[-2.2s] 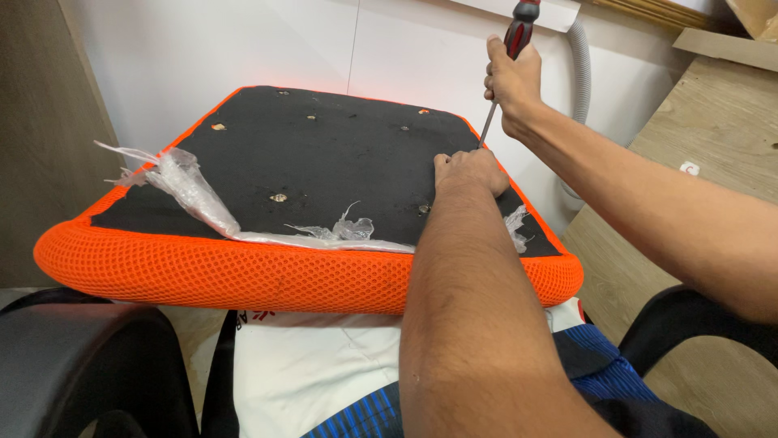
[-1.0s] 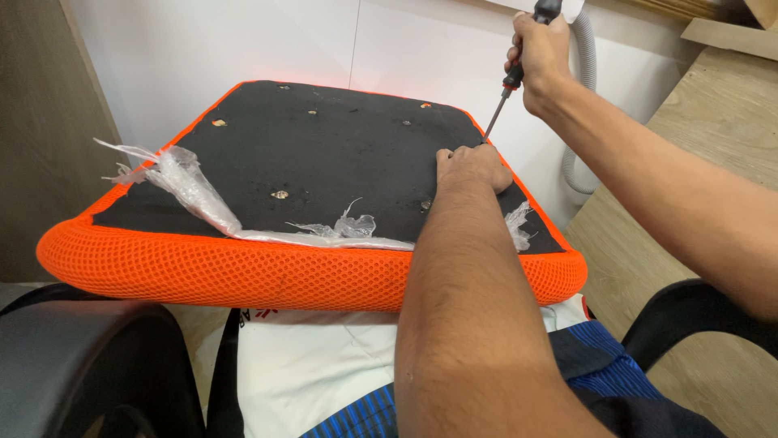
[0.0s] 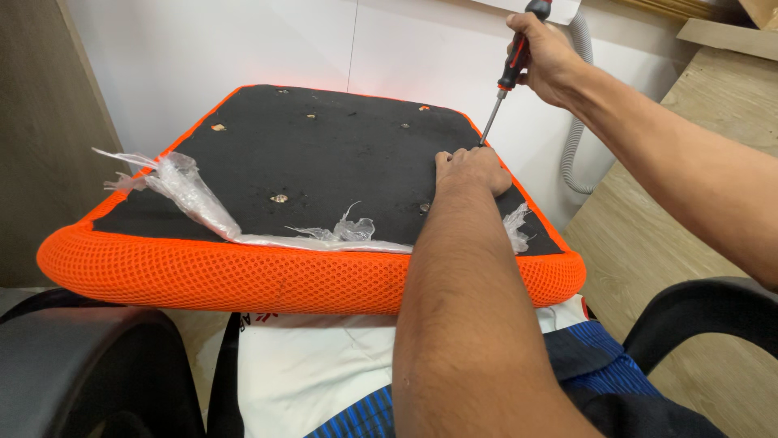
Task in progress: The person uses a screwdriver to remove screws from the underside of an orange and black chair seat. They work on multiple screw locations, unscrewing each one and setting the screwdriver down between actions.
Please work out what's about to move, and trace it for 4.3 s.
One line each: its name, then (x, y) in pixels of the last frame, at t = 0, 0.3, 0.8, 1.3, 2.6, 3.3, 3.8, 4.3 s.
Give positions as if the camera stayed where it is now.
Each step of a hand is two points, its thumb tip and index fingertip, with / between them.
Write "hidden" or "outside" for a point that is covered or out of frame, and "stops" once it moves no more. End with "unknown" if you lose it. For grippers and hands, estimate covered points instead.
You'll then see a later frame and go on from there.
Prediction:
red and black screwdriver: (513, 68) (505, 68) (512, 68) (504, 66) (506, 67) (494, 69) (485, 67) (505, 71)
right hand: (509, 20)/(515, 37) (498, 31)/(508, 37) (507, 34)/(512, 46) (508, 58)/(496, 67) (492, 106)/(487, 102) (481, 109)/(484, 111) (479, 110)/(474, 111) (484, 106)/(488, 106)

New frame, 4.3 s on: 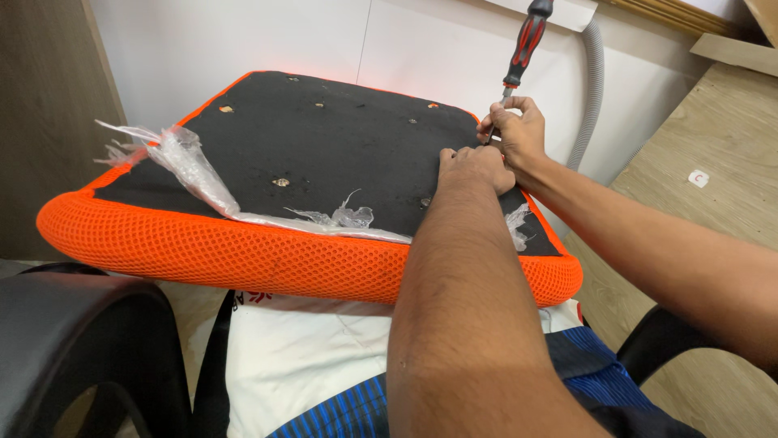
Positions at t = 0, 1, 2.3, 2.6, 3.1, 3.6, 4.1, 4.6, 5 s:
right hand: (494, 105)/(497, 105) (489, 107)/(488, 112) (502, 113)/(497, 109) (506, 117)/(498, 110) (504, 115)/(498, 112) (501, 115)/(497, 110) (503, 115)/(495, 107) (495, 107)/(496, 108) (502, 107)/(494, 110)

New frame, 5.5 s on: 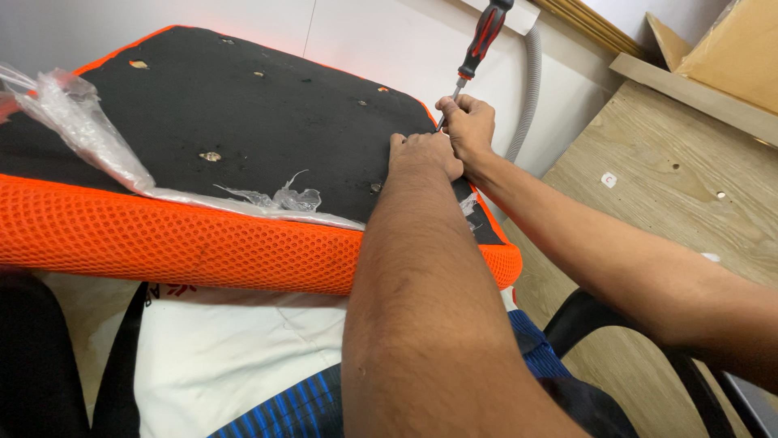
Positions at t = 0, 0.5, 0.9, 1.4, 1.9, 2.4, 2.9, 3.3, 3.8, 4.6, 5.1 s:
right hand: (442, 100)/(439, 109) (453, 107)/(448, 96) (449, 107)/(443, 100) (441, 98)/(437, 104) (453, 107)/(444, 99) (448, 98)/(448, 101) (450, 101)/(444, 100) (441, 104)/(438, 97) (441, 97)/(441, 103) stops

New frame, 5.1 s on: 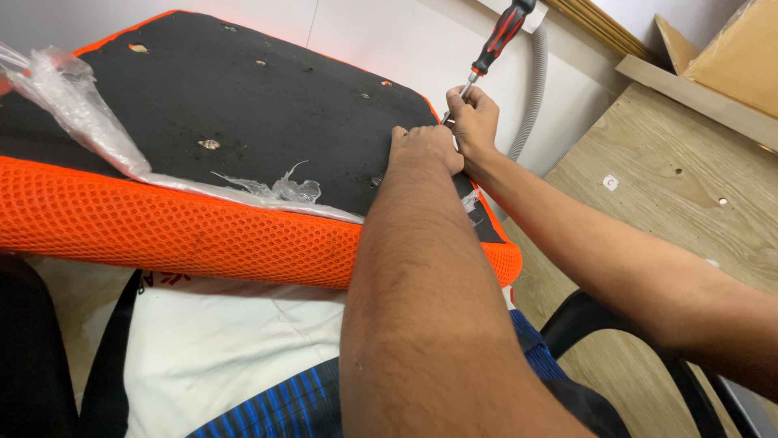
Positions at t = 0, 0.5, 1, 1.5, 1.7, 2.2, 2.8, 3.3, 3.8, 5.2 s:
red and black screwdriver: (485, 60) (486, 60) (490, 58) (363, 66) (344, 74) (382, 86) (393, 91) (393, 91) (393, 90) (427, 97)
left hand: (447, 161)/(448, 162) (449, 161)/(446, 162) (449, 158)/(446, 151) (379, 63)/(368, 78) (360, 74)/(347, 87) (397, 100)/(380, 112) (407, 108)/(387, 118) (411, 108)/(388, 118) (411, 108)/(390, 121) (432, 113)/(418, 122)
right hand: (452, 97)/(450, 96) (456, 98)/(449, 90) (458, 94)/(454, 91) (424, 95)/(412, 106) (428, 121)/(428, 120) (428, 128)/(421, 111) (424, 129)/(435, 118) (423, 125)/(432, 117) (423, 126)/(424, 111) (429, 128)/(431, 121)

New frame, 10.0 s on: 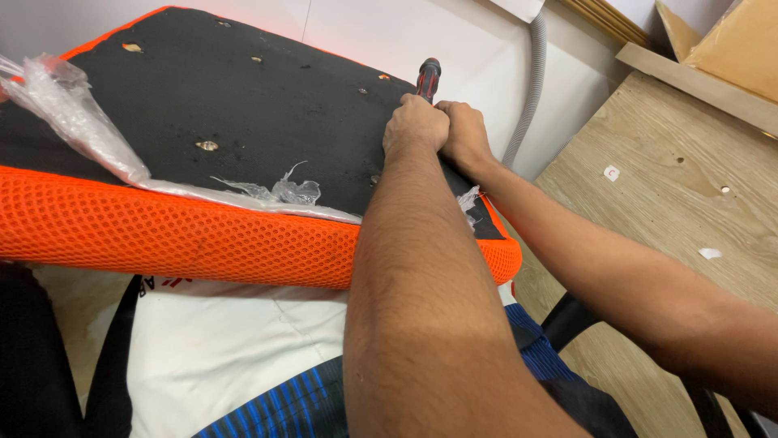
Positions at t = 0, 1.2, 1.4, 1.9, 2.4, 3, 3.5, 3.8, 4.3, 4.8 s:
right hand: (428, 135)/(431, 120) (430, 123)/(433, 110) (434, 129)/(434, 118) (433, 122)/(441, 108) (432, 130)/(430, 118) (435, 129)/(433, 119) (430, 129)/(438, 111) (432, 134)/(435, 122) (428, 124)/(434, 109) (431, 131)/(432, 123)

